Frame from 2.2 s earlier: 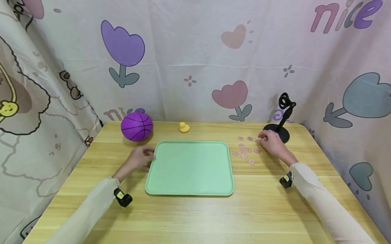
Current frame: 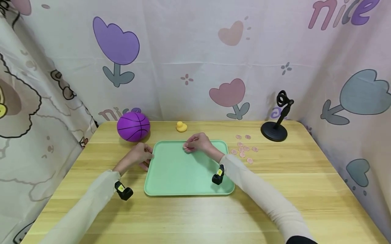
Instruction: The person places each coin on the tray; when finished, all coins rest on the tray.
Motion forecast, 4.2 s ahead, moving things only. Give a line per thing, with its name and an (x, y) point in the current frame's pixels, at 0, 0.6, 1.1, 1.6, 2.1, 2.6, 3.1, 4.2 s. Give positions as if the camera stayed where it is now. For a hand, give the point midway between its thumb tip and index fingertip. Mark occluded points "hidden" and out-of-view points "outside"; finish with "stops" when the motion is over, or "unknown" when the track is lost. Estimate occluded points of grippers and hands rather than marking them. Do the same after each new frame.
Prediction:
pink coin: (247, 137) (247, 137) (247, 137) (247, 137) (247, 137) (248, 136) (248, 137) (221, 138)
right hand: (181, 146) (177, 151) (184, 141) (216, 131) (243, 131) (246, 135) (245, 137) (218, 138)

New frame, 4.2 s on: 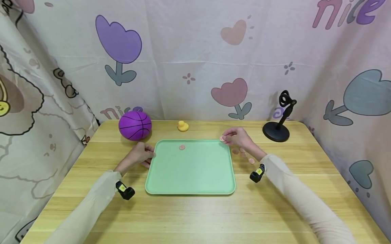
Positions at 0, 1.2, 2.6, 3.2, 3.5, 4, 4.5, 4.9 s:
pink coin: (222, 138) (187, 151) (181, 154) stops
right hand: (220, 138) (184, 150) (182, 154) (210, 137) (225, 133) (237, 132) (237, 136) (237, 136)

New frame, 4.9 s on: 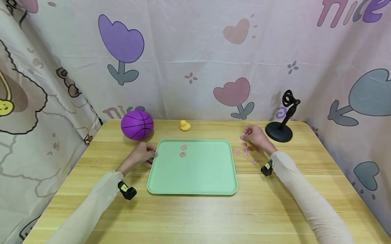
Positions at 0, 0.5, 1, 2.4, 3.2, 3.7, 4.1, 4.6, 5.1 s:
pink coin: (243, 137) (233, 134) (216, 139) (185, 159) (182, 161) stops
right hand: (240, 136) (229, 133) (212, 139) (181, 159) (183, 156) (218, 133) (237, 135) (241, 143) (238, 140)

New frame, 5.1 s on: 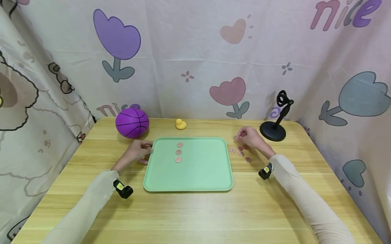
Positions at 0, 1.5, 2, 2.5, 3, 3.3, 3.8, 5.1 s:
pink coin: (236, 139) (180, 166) stops
right hand: (234, 139) (177, 168) (175, 171) (178, 168) (198, 151) (215, 139) (232, 140) (233, 142)

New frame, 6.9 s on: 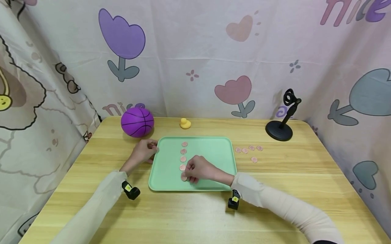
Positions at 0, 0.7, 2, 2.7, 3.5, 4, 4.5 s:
pink coin: (252, 148) (252, 148) (252, 148) (252, 146) (220, 139) (200, 144) (193, 144)
right hand: (181, 178) (180, 179) (235, 137) (248, 147) (219, 139) (197, 144) (190, 144)

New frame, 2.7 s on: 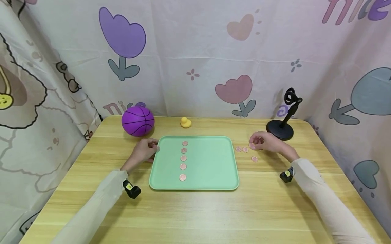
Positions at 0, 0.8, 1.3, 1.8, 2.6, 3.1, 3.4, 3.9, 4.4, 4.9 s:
pink coin: (252, 146) (220, 139) (200, 143) (193, 143) stops
right hand: (249, 146) (219, 139) (197, 143) (190, 144) (191, 145) (206, 136) (224, 134) (248, 139) (259, 144) (257, 148)

